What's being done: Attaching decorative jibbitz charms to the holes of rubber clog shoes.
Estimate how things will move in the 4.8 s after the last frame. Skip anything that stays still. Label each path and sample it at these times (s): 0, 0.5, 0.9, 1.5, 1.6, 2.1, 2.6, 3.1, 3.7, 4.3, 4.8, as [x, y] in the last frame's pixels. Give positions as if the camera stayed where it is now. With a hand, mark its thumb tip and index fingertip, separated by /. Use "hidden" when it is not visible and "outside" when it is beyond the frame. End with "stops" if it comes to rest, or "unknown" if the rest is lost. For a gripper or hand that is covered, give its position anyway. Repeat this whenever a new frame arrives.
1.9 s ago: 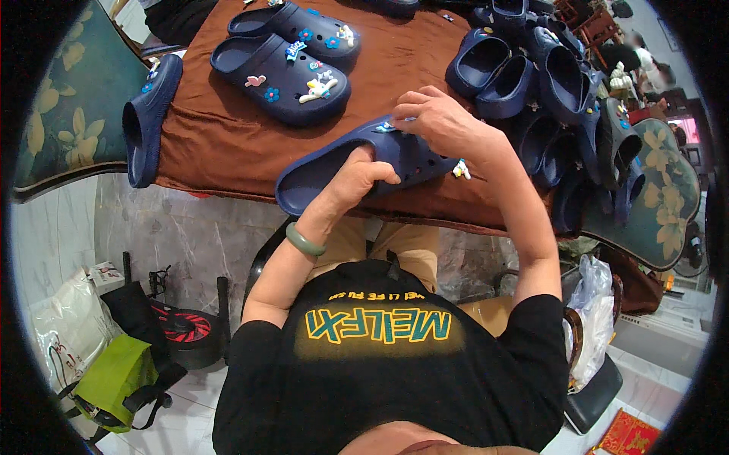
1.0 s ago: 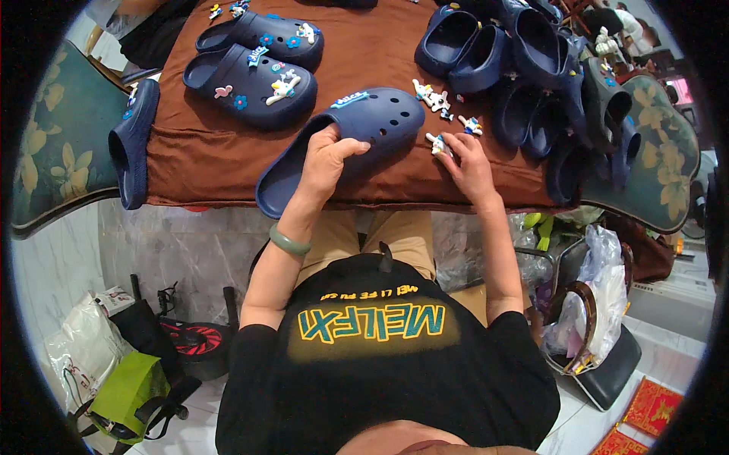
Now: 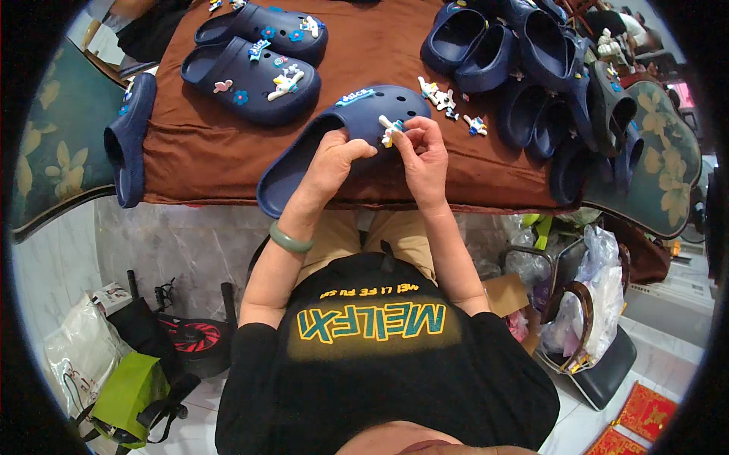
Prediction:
right hand: [394, 133]/[401, 120] [391, 129]/[404, 131] [389, 138]/[395, 125] [396, 138]/[399, 121] [396, 137]/[402, 116] [386, 137]/[399, 97] [429, 85]/[427, 80] [394, 141]/[392, 126] [392, 135]/[395, 125] [397, 148]/[407, 126] [472, 108]/[475, 104]

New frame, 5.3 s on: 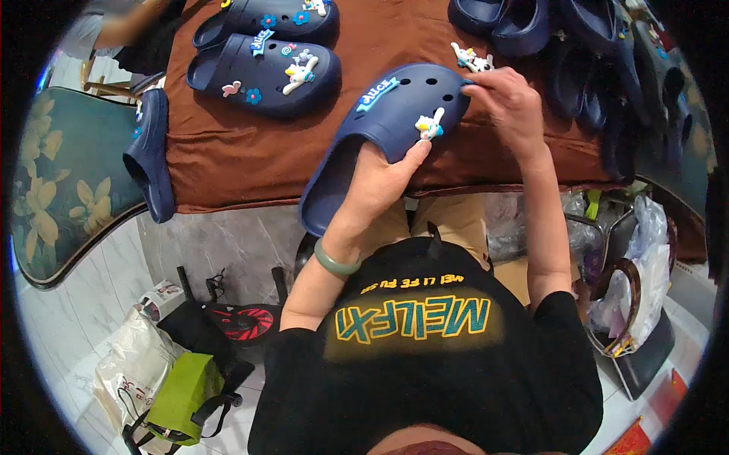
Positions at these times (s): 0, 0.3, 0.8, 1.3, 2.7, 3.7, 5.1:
navy clog with name charm: [391, 143] [372, 145] [415, 140] [427, 131] [365, 160] [613, 72] [636, 46]
white cartoon dog charm: [430, 125] [433, 125] [422, 122] [416, 118] [425, 123] [588, 27] hidden
small round pink and teal charm: [466, 86] [434, 82] [434, 80] [433, 78] [430, 84] outside hidden
right hand: [469, 86]/[473, 78] [444, 86]/[443, 79] [443, 91]/[426, 83] [497, 88]/[502, 80] [436, 92]/[440, 83] [549, 134]/[578, 93] [585, 91]/[606, 71]

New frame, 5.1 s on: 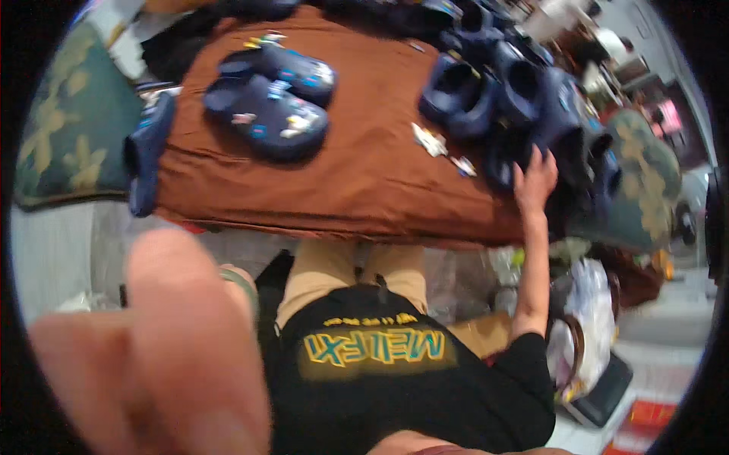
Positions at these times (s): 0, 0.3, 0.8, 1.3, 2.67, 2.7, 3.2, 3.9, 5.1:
navy clog with name charm: [560, 119] [554, 79] stops
navy clog with blue flower charm: [148, 151] [148, 151] [163, 120] [194, 143] [347, 184] [348, 183] [359, 182] [343, 189] [344, 194]
small white heart charm: hidden hidden hidden hidden [345, 156] [346, 155] [354, 160] [348, 156] [366, 162]
right hand: [518, 166]/[538, 147] [508, 165]/[532, 145] [516, 173]/[539, 155] [517, 173]/[534, 164] [387, 151]/[390, 135] [385, 147]/[392, 138] [408, 124]/[416, 130] [354, 148]/[355, 146] [358, 143]/[374, 145]

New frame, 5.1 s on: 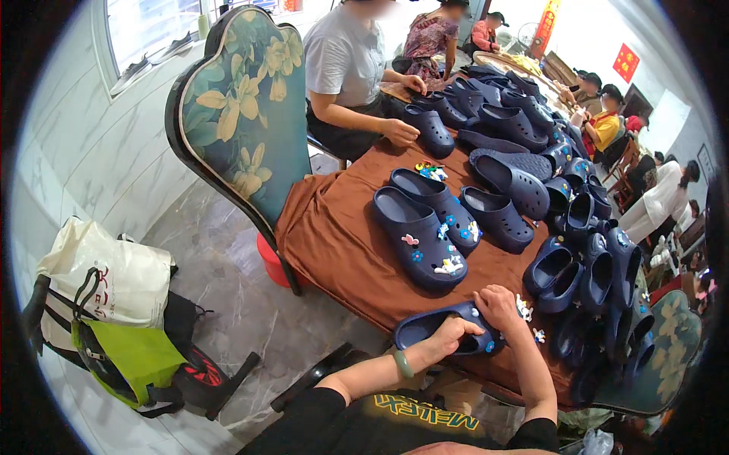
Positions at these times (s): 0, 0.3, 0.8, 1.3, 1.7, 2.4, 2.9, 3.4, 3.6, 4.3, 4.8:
navy clog with blue flower charm: [450, 330] [449, 329] [450, 329] [455, 328] [454, 327] [454, 325] [456, 323] [461, 323] [456, 322] [466, 324] [465, 324]
left hand: [480, 330]/[484, 321] [479, 330]/[482, 322] [473, 330]/[477, 323] [473, 326]/[478, 320] [470, 324]/[474, 317] [471, 323]/[474, 318] [463, 326]/[467, 321] [465, 325]/[468, 320] [462, 324]/[466, 318] [473, 328]/[478, 319] [471, 330]/[475, 320]
right hand: [476, 296]/[486, 302] [478, 296]/[486, 301] [475, 297]/[482, 302] [474, 295]/[481, 298] [475, 293]/[482, 298] [474, 292]/[481, 295] [473, 293]/[478, 297] [469, 293]/[476, 295] [470, 293]/[475, 294] [525, 304]/[526, 307] [516, 316]/[524, 308]

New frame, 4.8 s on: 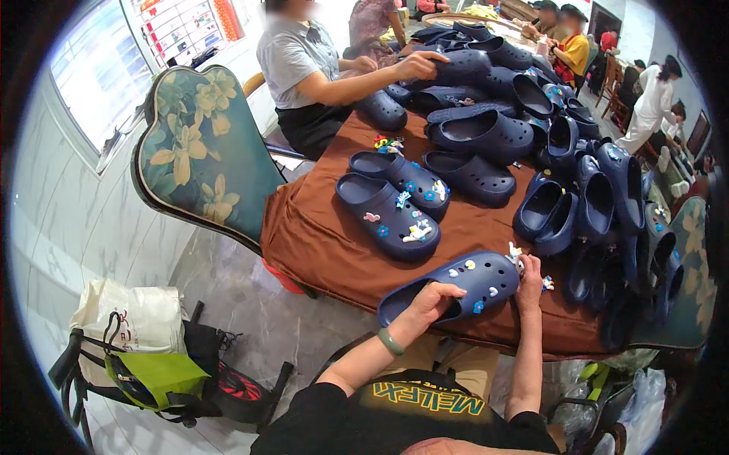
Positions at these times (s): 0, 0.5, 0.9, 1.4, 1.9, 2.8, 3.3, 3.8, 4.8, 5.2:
left hand: [460, 293]/[463, 281] [459, 293]/[465, 280] [453, 293]/[459, 281] [455, 293]/[459, 285] [457, 300]/[463, 289] [466, 294]/[470, 275] [445, 280]/[451, 274] [436, 281]/[440, 272] [456, 289]/[456, 271] [457, 281]/[458, 269]
right hand: [517, 266]/[522, 256] [489, 267]/[490, 254] [468, 272]/[465, 257] [469, 266]/[470, 261] [475, 267]/[476, 263] [517, 247]/[511, 241] [515, 284]/[513, 289] [635, 401]/[631, 401] [453, 281]/[446, 270] [467, 249]/[464, 253]

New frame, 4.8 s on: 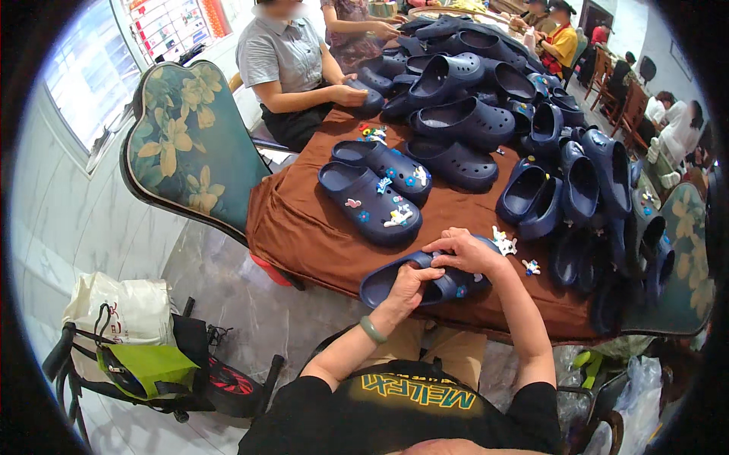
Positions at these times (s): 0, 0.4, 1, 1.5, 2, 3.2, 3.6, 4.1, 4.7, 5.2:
navy clog with blue flower charm: [431, 276] [430, 270] [434, 271] [422, 253] [423, 254] [429, 254] [438, 253] [426, 257] stops
left hand: [439, 272]/[439, 254] [440, 264]/[441, 252] [458, 283]/[464, 260] [437, 246]/[441, 248] [442, 252]/[447, 250] [444, 248]/[446, 243] [443, 239]/[444, 251] [441, 247]/[443, 249] [446, 246]/[449, 242] [447, 248]/[450, 244]
right hand: [435, 263]/[429, 252] [449, 231]/[447, 236] [531, 261]/[524, 261] [472, 241]/[472, 231] [462, 249]/[463, 245] [480, 252]/[476, 252] [474, 258]/[465, 258] [490, 258]/[479, 257] stops

